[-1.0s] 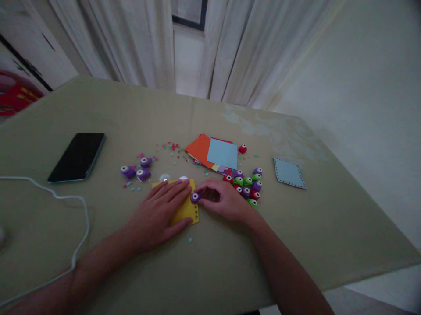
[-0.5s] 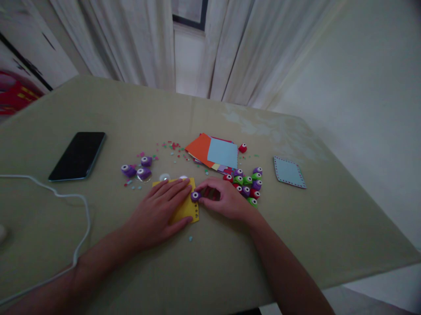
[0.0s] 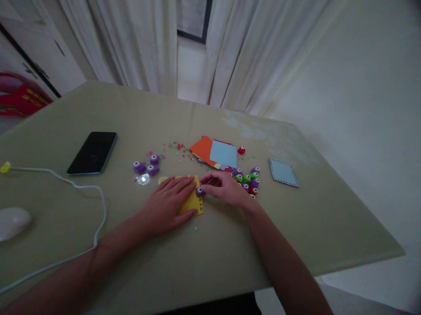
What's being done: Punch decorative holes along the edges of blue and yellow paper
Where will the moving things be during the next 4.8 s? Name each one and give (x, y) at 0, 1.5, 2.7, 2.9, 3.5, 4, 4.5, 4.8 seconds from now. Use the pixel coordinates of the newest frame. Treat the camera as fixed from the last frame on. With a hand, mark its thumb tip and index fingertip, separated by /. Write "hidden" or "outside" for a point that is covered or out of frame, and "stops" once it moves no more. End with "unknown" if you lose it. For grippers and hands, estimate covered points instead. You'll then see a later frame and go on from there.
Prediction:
purple craft punch: (200, 192) (212, 187) hidden hidden hidden hidden hidden hidden
purple craft punch: (153, 170) (153, 170) (206, 180) (207, 183) (205, 187) (203, 193) (200, 189) (200, 188)
left hand: (196, 209)/(198, 185) (195, 209)/(199, 185) (194, 203)/(197, 184) (193, 201)/(195, 182) (194, 206)/(196, 183) (195, 210)/(197, 183) stops
right hand: (199, 190)/(200, 185) (211, 186)/(211, 183) (204, 184)/(204, 178) (205, 189)/(205, 181) (205, 194)/(202, 186) (203, 199)/(200, 191) (202, 194)/(198, 186) (202, 192)/(199, 185)

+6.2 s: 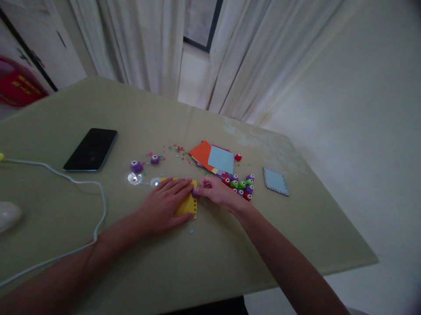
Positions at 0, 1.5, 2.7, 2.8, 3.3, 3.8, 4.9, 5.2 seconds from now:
purple craft punch: (195, 192) (224, 188) stops
purple craft punch: (155, 159) (155, 159) (200, 190) (199, 191) (201, 191) (201, 191) (196, 194) (194, 191)
right hand: (193, 191)/(202, 190) (157, 166)/(152, 155) (198, 195)/(199, 188) (198, 195)/(199, 188) (198, 196)/(199, 190) (198, 196)/(200, 190) (198, 199)/(196, 191) (197, 195)/(195, 187)

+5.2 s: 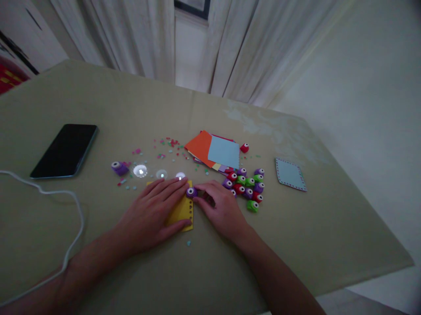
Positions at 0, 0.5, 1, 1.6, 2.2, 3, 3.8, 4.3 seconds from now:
purple craft punch: (191, 192) (192, 192) (192, 192) (191, 191) (190, 191) (190, 192) (190, 192) (212, 182)
right hand: (195, 198)/(192, 188) (195, 197)/(191, 188) (192, 189)/(194, 184) (186, 189)/(192, 190) (184, 191)/(193, 188) stops

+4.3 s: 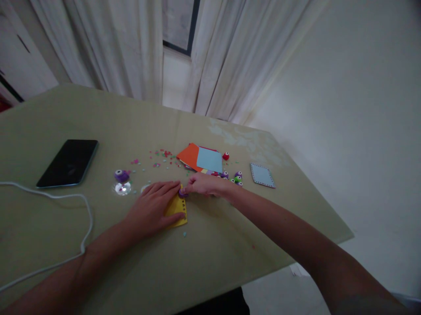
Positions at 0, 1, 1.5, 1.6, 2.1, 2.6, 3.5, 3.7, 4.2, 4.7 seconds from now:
yellow paper sheet: (172, 207) (172, 207) (172, 207) (172, 207) (172, 207) (172, 207) (187, 206) (188, 206) stops
purple craft punch: (201, 183) (228, 169) stops
purple craft punch: (122, 176) (122, 176) (122, 176) (122, 176) (170, 180) (210, 184) (206, 190) (205, 190) (202, 192) (201, 190)
left hand: (182, 212)/(182, 188) (187, 213)/(190, 194) (201, 213)/(205, 195) (202, 214)/(206, 194) (190, 217)/(201, 202) (196, 214)/(199, 190) (191, 210)/(195, 190) (191, 210)/(195, 190) (194, 214)/(197, 190) (195, 215)/(198, 189)

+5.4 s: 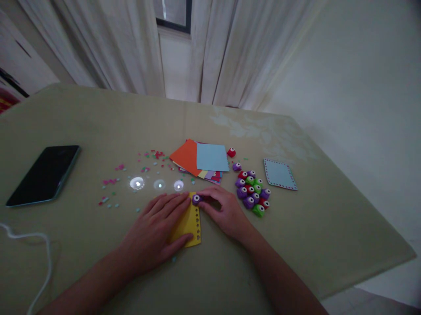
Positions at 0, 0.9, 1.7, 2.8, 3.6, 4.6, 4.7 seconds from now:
yellow paper sheet: (183, 221) (183, 221) (183, 221) (183, 221) (183, 221) (200, 287) (201, 282)
purple craft punch: (197, 199) (197, 201) (197, 200) (197, 201) (216, 182) (237, 188) (237, 188)
left hand: (189, 232)/(193, 199) (189, 232)/(193, 199) (190, 232)/(194, 199) (192, 230)/(194, 199) (191, 232)/(192, 200) (212, 270)/(227, 244) (225, 248)/(237, 224)
right hand: (198, 203)/(194, 195) (198, 204)/(193, 197) (197, 195)/(199, 193) (194, 196)/(207, 195) (215, 187)/(212, 184) (259, 196)/(262, 179) (255, 197)/(259, 179)

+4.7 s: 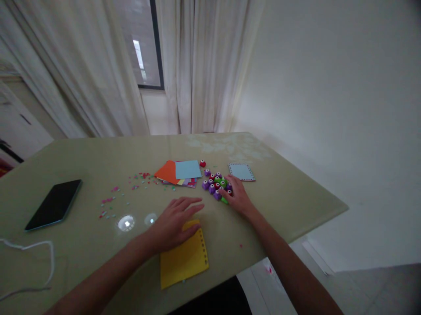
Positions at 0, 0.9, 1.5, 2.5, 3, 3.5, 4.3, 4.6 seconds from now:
bunch of colorful craft punches: (219, 187) (216, 193) (198, 203) (141, 200) (139, 198) (146, 195) stops
left hand: (199, 225)/(205, 206) (221, 205)/(214, 189) (203, 213)/(204, 189) (147, 207)/(144, 189) (145, 204)/(139, 188) stops
right hand: (219, 188)/(222, 177) (215, 183)/(215, 184) (198, 194)/(199, 191) (131, 199)/(139, 191) (131, 190)/(136, 185) (196, 159)/(193, 159) (178, 198)/(172, 196) (160, 191)/(158, 181)

